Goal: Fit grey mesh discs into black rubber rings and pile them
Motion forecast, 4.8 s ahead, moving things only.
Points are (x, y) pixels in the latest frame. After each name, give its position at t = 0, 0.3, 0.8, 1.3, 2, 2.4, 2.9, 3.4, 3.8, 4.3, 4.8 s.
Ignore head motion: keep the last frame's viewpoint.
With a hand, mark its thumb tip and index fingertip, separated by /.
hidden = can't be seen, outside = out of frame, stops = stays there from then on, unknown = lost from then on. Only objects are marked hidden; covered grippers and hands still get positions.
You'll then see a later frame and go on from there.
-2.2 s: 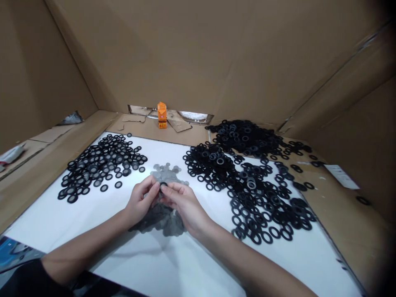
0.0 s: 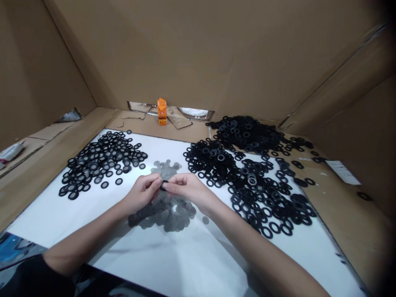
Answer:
black rubber ring with grey mesh insert: (164, 185) (163, 180) (167, 179) (166, 182) (168, 182) (167, 177) (166, 185) (165, 182) (164, 182) stops
left hand: (162, 178)/(155, 193) (160, 175)/(152, 188) (166, 180)/(156, 196) (167, 184)/(156, 201) (166, 181)/(162, 194) (166, 178)/(159, 193) (164, 178)/(159, 189) (164, 178)/(158, 190) (161, 176)/(158, 188) (160, 176)/(153, 192) (160, 180)/(154, 195)
right hand: (163, 185)/(165, 191) (163, 181)/(165, 187) (171, 172)/(166, 182) (169, 178)/(171, 187) (170, 174)/(169, 182) (174, 167)/(168, 178) (167, 184)/(172, 192) (164, 181)/(165, 188) (164, 178)/(164, 189) (158, 184)/(159, 189) (161, 183)/(160, 189)

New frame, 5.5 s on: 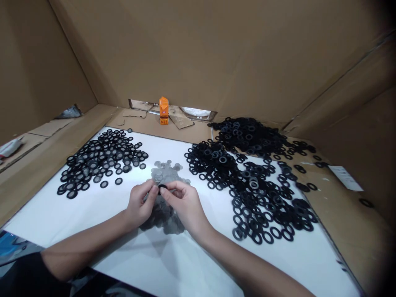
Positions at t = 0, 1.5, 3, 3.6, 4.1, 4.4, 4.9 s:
black rubber ring with grey mesh insert: (162, 189) (158, 174) (142, 166) stops
black rubber ring: hidden hidden (201, 176) (198, 177) (165, 175) (162, 176) (158, 176)
grey mesh disc: hidden hidden hidden (164, 184) (164, 177) (162, 177) (158, 177)
left hand: (159, 187)/(152, 201) (157, 173)/(154, 183) (165, 186)/(163, 188) (164, 185)/(163, 186) (163, 180)/(160, 184) (161, 178)/(158, 186) (157, 175)/(153, 189)
right hand: (160, 188)/(161, 191) (187, 189)/(186, 186) (204, 177)/(203, 178) (200, 177)/(198, 177) (162, 177)/(163, 171) (159, 177)/(165, 175) (157, 175)/(159, 180)

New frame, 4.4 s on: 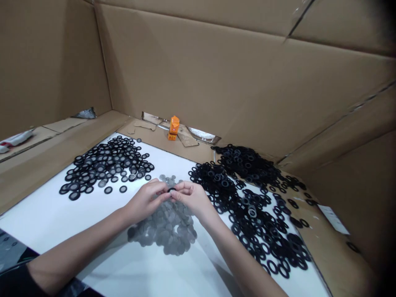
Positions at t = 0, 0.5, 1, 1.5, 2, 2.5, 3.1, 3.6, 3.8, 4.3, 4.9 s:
black rubber ring: (171, 191) (169, 190) (167, 193) (169, 194) (168, 195) (166, 196) (173, 203) (165, 193) (166, 195) stops
grey mesh disc: (171, 192) (169, 192) (167, 195) (169, 196) (168, 196) (166, 197) (173, 204) (165, 194) (166, 196) stops
left hand: (170, 192)/(165, 200) (168, 189)/(162, 203) (166, 190)/(159, 202) (167, 191)/(158, 202) (167, 190)/(158, 203) (165, 190)/(158, 203) (173, 201)/(165, 210) (163, 190)/(158, 203) (164, 191)/(158, 205) stops
right hand: (170, 192)/(173, 191) (170, 189)/(169, 194) (168, 193)/(167, 199) (167, 197)/(171, 201) (168, 196)/(169, 201) (167, 196)/(168, 200) (171, 207)/(175, 212) (167, 193)/(166, 193) (168, 191)/(165, 198) (168, 193)/(166, 198) (167, 197)/(169, 201)

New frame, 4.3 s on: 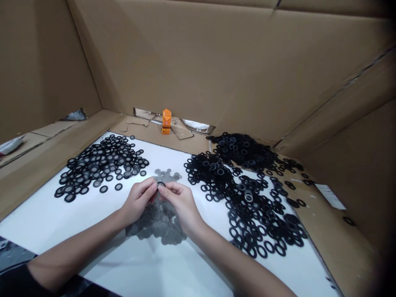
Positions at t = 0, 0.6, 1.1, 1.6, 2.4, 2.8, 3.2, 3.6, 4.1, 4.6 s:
right hand: (159, 185)/(158, 190) (159, 190)/(162, 193) (158, 197)/(162, 200) (165, 188)/(165, 189) (160, 189)/(163, 196) (161, 191)/(164, 199) (159, 193)/(163, 196) (162, 187)/(163, 190) (161, 191)/(161, 195) (161, 192)/(164, 196)

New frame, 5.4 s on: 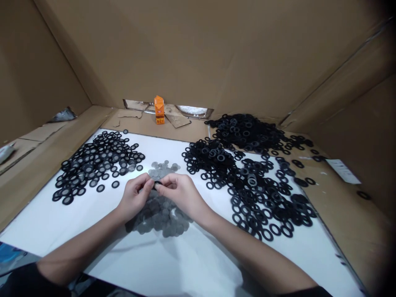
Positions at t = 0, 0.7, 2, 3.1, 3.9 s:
left hand: (153, 179)/(145, 193) (150, 174)/(148, 189) (153, 181)/(145, 198) (156, 180)/(150, 191) (160, 187)/(161, 179)
right hand: (155, 186)/(157, 190) (156, 182)/(154, 184) (154, 188)/(157, 188) (159, 184)/(161, 185) (160, 182)/(160, 170)

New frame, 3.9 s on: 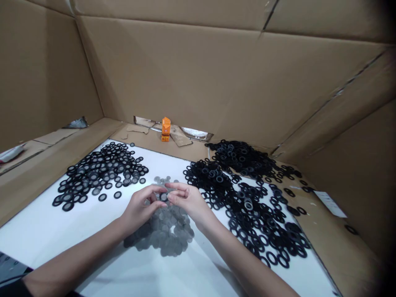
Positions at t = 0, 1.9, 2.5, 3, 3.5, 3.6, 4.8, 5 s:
black rubber ring: (164, 196) (161, 191) (164, 194) (162, 194) (163, 193) (163, 194) (161, 189) (165, 190)
grey mesh disc: (164, 196) (161, 191) (164, 195) (162, 195) (163, 194) (163, 194) (161, 189) (165, 190)
left hand: (163, 201)/(165, 194) (163, 195)/(163, 186) (162, 195)/(164, 193) (160, 193)/(156, 207) (161, 193)/(156, 206) (160, 194)/(156, 207) (160, 189)/(157, 197) (164, 193)/(159, 204)
right hand: (166, 195)/(164, 185) (219, 206)/(202, 196) (163, 193)/(166, 195) (162, 196)/(165, 198) (161, 196)/(164, 198) (160, 196)/(164, 198) (162, 190)/(162, 192) (163, 190)/(165, 192)

